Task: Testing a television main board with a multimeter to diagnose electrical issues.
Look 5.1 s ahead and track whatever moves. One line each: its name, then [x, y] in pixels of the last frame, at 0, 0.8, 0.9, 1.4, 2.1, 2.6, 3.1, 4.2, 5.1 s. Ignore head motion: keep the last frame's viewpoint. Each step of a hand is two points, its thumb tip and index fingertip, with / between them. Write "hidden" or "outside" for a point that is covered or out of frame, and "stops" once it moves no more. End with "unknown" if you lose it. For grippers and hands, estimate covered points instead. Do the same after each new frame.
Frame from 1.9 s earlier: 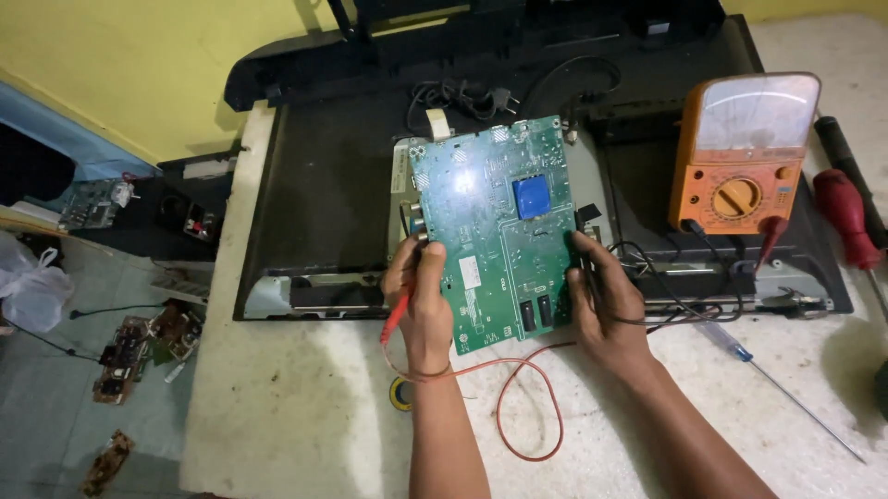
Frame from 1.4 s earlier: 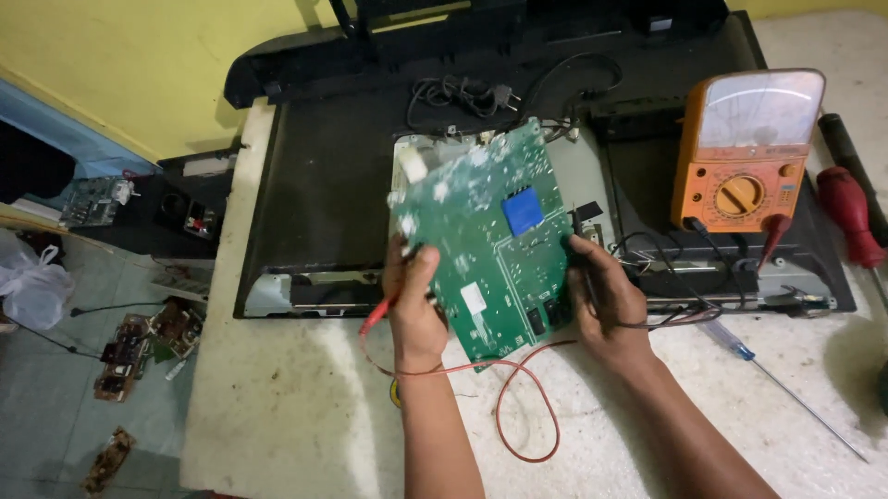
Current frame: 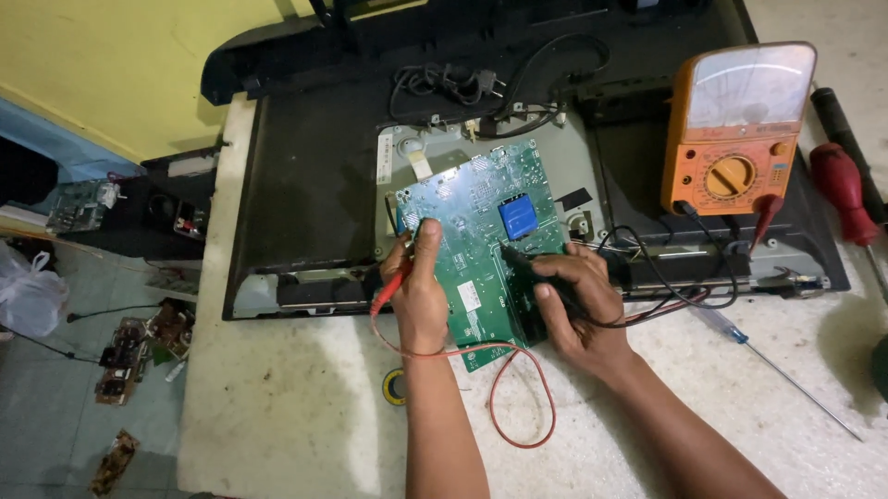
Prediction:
black multimeter probe: [541, 280] [539, 278] [539, 278] [544, 278] [577, 244] [580, 242] stops
right hand: [537, 287]/[534, 269] [536, 287]/[533, 268] [537, 288]/[534, 269] [544, 289]/[539, 270] [578, 265]/[570, 235] stops

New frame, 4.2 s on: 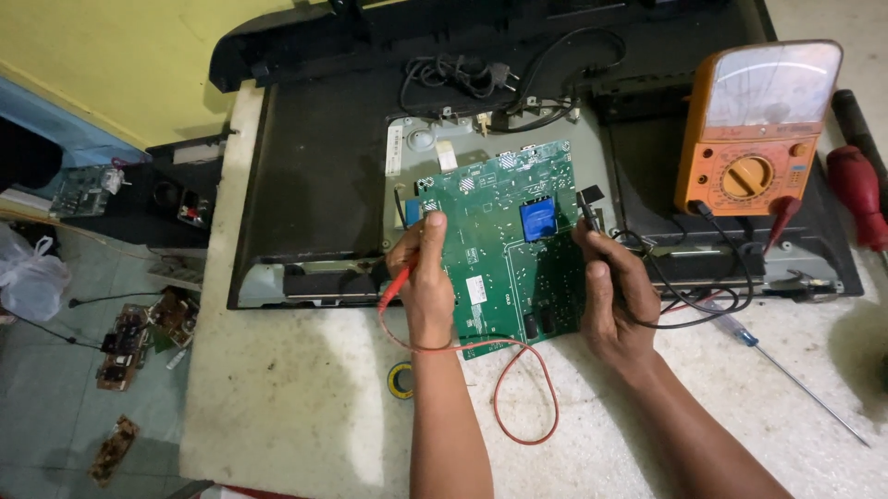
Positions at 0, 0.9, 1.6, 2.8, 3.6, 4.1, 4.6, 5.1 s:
green circuit board: [505, 247] [505, 246] [505, 247] [550, 372] [554, 348] stops
red multimeter probe: [398, 280] [399, 279] [399, 281] [448, 360] [435, 392] [428, 416] [424, 417] [398, 385]
black multimeter probe: [595, 238] [596, 237] [596, 238] [661, 371] [719, 379] [744, 376] [732, 392] [708, 390]
left hand: [438, 216]/[435, 261] [438, 214]/[436, 260] [439, 214]/[434, 262] [484, 311]/[493, 314] [447, 366]/[441, 332] [439, 378]/[443, 349] [437, 389]/[437, 364] [422, 351]/[429, 330]
right hand: [597, 264]/[591, 234] [596, 261]/[588, 232] [597, 261]/[590, 231] [669, 392]/[658, 356] [710, 369]/[707, 349] [750, 374]/[729, 356] [698, 373]/[704, 370] [698, 376]/[693, 372]

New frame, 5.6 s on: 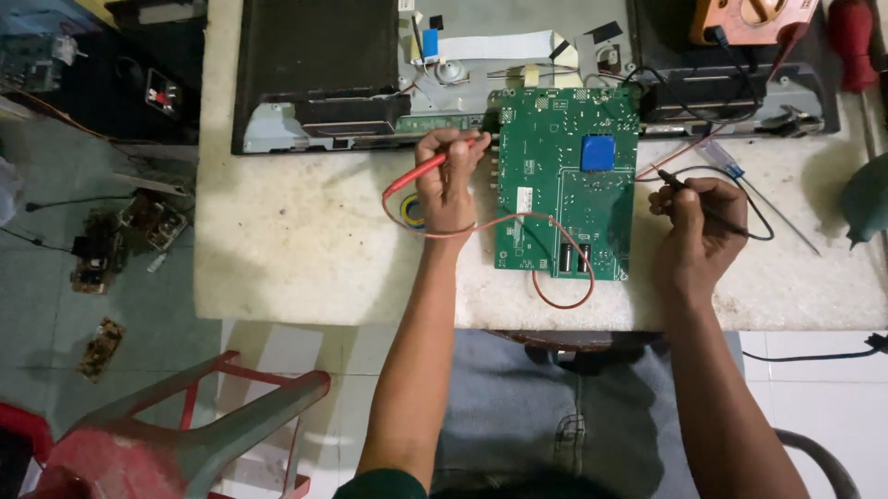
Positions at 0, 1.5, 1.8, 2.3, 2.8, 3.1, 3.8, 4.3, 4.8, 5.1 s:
red multimeter probe: [427, 166] [421, 164] [404, 183] [411, 182] [414, 182] [418, 179] [421, 181] [451, 156] [475, 139] [479, 138]
black multimeter probe: [694, 201] [559, 188] [562, 187] [561, 197] [592, 191] [683, 199] [697, 197] [654, 200] stops
left hand: [459, 148]/[457, 138] [452, 143]/[443, 132] [438, 161]/[419, 144] [451, 162]/[438, 144] [458, 166]/[449, 148] [461, 164]/[455, 149] [470, 167]/[463, 153] [490, 136]/[481, 121] [511, 118]/[512, 106] [516, 122]/[517, 109]
right hand: [686, 192]/[689, 188] [551, 184]/[553, 173] [552, 184]/[554, 175] [543, 197]/[547, 189] [577, 182]/[579, 177] [679, 198]/[684, 190] [695, 194]/[698, 189] [643, 194]/[648, 188] stops

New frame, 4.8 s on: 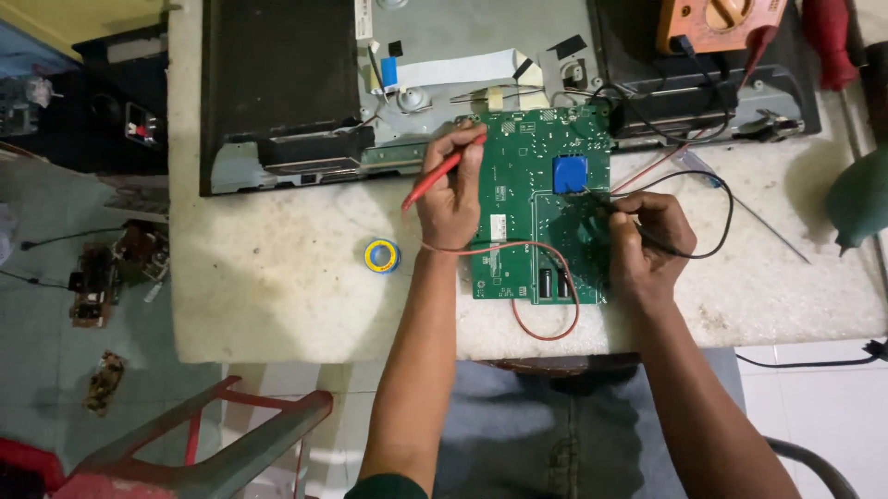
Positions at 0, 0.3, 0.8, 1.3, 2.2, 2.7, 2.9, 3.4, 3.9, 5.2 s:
black multimeter probe: [624, 219] [624, 220] [625, 221] [625, 223] [543, 318] [549, 308] [547, 301] [550, 302] [548, 302] [558, 292]
right hand: [620, 213]/[626, 204] [615, 214]/[621, 203] [615, 214]/[623, 205] [615, 215]/[621, 206] [540, 317]/[529, 299] [535, 297]/[536, 287] [533, 289]/[535, 280] [535, 290]/[535, 279] [524, 291]/[525, 277] [534, 277]/[535, 278]

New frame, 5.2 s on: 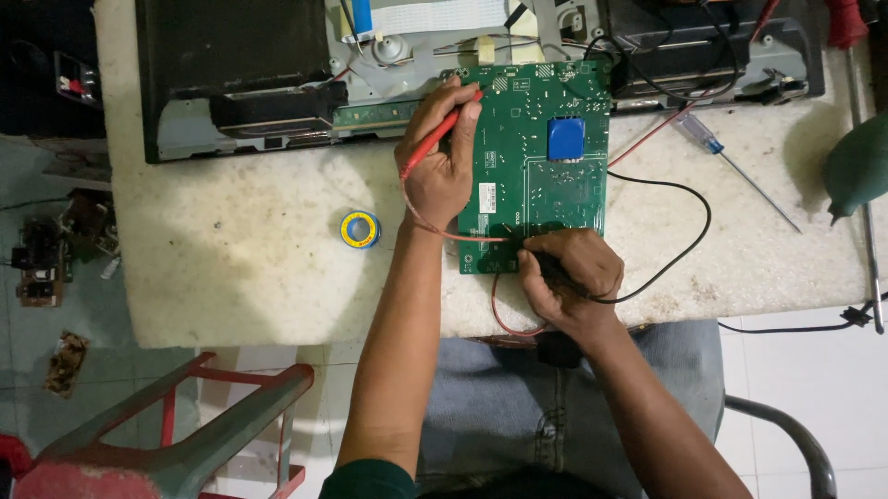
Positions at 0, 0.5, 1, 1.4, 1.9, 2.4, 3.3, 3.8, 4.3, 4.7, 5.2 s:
black multimeter probe: [551, 268] [554, 269] [560, 272] [568, 269] [565, 267] [562, 263] [566, 259] [566, 257] [563, 255] [571, 263] [559, 235]
right hand: [525, 251]/[527, 252] [524, 261]/[525, 246] [535, 261]/[535, 255] [544, 256]/[544, 249] [541, 252]/[544, 246] [539, 252]/[542, 246] [539, 238]/[545, 237] [538, 238]/[542, 233] [536, 240]/[542, 232] [542, 247]/[546, 243] [528, 217]/[532, 213]

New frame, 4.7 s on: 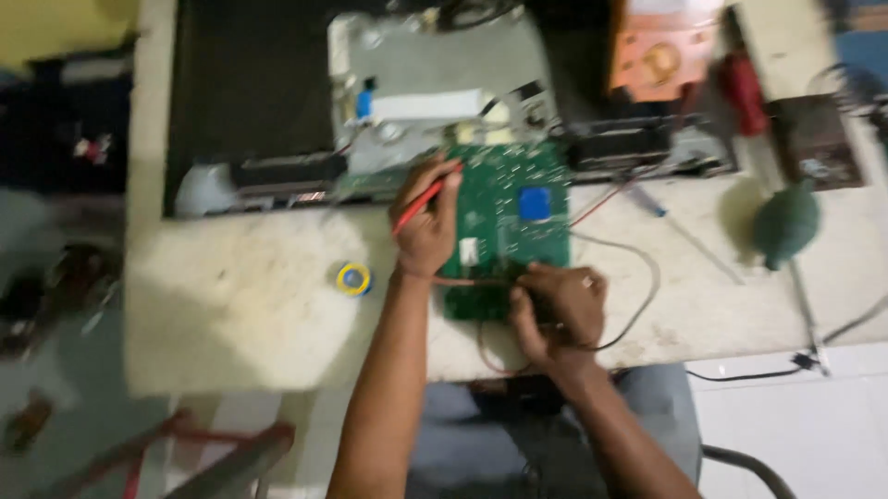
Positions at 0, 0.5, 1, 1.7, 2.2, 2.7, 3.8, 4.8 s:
black multimeter probe: [541, 305] [531, 281] [525, 281] [526, 281] [524, 278] [525, 279] stops
right hand: [516, 291]/[518, 287] [503, 265]/[506, 262] [499, 267]/[499, 262] [497, 266]/[499, 256] [498, 267]/[498, 256] [499, 265]/[500, 262] [499, 266]/[501, 262] [498, 271]/[500, 271]

